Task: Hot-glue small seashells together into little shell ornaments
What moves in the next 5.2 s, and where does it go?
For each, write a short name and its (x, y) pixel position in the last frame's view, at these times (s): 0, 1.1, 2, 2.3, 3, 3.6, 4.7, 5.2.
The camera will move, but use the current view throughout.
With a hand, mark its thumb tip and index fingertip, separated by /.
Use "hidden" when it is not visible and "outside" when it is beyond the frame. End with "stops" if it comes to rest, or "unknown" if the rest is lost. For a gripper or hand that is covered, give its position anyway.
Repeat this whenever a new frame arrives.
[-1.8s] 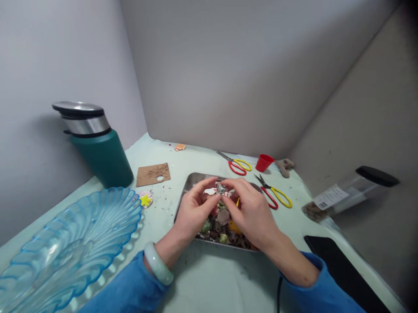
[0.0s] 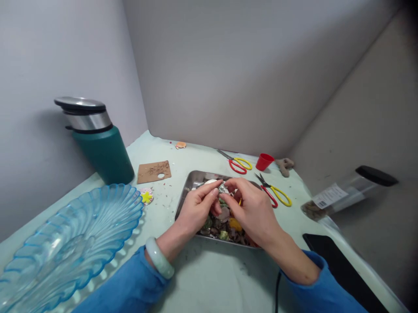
left hand: (221, 190)/(224, 181) (221, 191)/(224, 187) (221, 191)/(223, 181) (222, 192)/(224, 182) (221, 187)/(216, 174) (221, 187)/(220, 184) (223, 189)/(223, 185) (220, 188)/(219, 182)

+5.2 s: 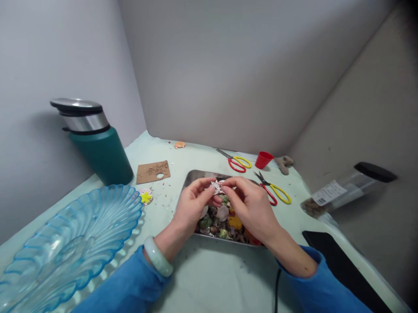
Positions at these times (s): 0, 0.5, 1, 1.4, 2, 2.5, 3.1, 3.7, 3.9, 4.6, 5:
small gray-white seashell: (219, 187) (216, 192) (219, 186) (218, 186) (220, 189) (220, 189) (220, 190) (216, 196) (218, 194) (219, 189) (219, 189)
left hand: (219, 187)/(218, 181) (208, 178)/(216, 185) (212, 182)/(219, 180) (220, 189)/(220, 180) (221, 189)/(223, 183) (222, 189)/(224, 184) (221, 190)/(224, 184) (217, 183)/(221, 192) (216, 182)/(224, 191) (221, 190)/(224, 182) (221, 190)/(225, 183)
right hand: (227, 188)/(223, 189) (219, 196)/(216, 190) (223, 193)/(223, 195) stops

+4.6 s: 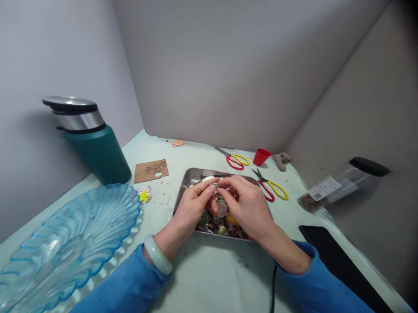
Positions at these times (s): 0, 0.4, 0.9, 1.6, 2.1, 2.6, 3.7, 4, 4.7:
yellow hot glue gun: (231, 219) (231, 219) (231, 219) (238, 212) (256, 195) (246, 190) (242, 198) (243, 196) (247, 191)
small gray-white seashell: (216, 186) (217, 186) (215, 187) (211, 186) (206, 185) (207, 185) (208, 181) (208, 185) (219, 192)
left hand: (219, 187)/(221, 179) (219, 187)/(223, 180) (216, 187)/(222, 185) (213, 186)/(216, 180) (209, 185)/(213, 179) (215, 186)/(215, 179) (211, 180)/(213, 180) (208, 183)/(207, 177) (209, 197)/(209, 196)
right hand: (223, 189)/(219, 189) (223, 189)/(219, 189) (221, 190)/(217, 189) (247, 215)/(250, 212) (263, 199)/(259, 190) (236, 203)/(232, 194) (232, 211)/(228, 206) unknown

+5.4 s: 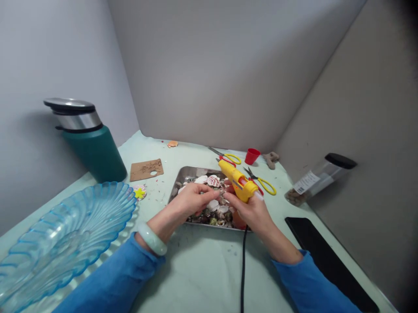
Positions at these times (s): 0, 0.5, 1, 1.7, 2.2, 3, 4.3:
yellow hot glue gun: (238, 180) (239, 180) (239, 183) (239, 187) (238, 186) (236, 184) (225, 203)
small gray-white seashell: (221, 193) (218, 194) (219, 196) (220, 199) (218, 197) (216, 193) (200, 179)
left hand: (222, 191)/(217, 202) (217, 195)/(216, 194) (214, 198)/(206, 197) (199, 222)/(187, 210) (215, 198)/(207, 196) (213, 191)/(211, 193) (199, 178)/(197, 179)

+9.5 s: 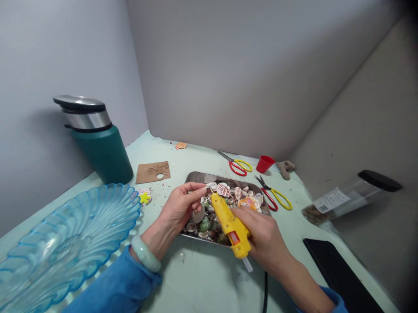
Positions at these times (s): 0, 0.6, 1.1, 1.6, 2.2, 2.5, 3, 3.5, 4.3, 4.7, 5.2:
yellow hot glue gun: (231, 224) (230, 224) (231, 224) (232, 224) (240, 217) (231, 221) stops
small gray-white seashell: (208, 190) (208, 189) (208, 189) (207, 189) (211, 191) (215, 190) (221, 185) (221, 188) (218, 188) stops
small pale seashell: hidden hidden hidden hidden hidden hidden (202, 195) (214, 194) stops
left hand: (209, 190)/(207, 189) (210, 189)/(207, 189) (209, 190)/(207, 189) (207, 188)/(205, 187) (208, 190)/(209, 188) (210, 191)/(211, 189) (207, 191)/(211, 185) (216, 192)/(219, 188) (218, 194)/(217, 192) stops
right hand: (232, 226)/(228, 216) (232, 226)/(229, 216) (232, 227)/(230, 215) (233, 226)/(230, 216) (245, 220)/(245, 199) (216, 190)/(214, 191) (222, 186)/(224, 190) (226, 190)/(223, 191) (225, 192)/(220, 191) (223, 192)/(219, 192) (229, 190)/(220, 186)

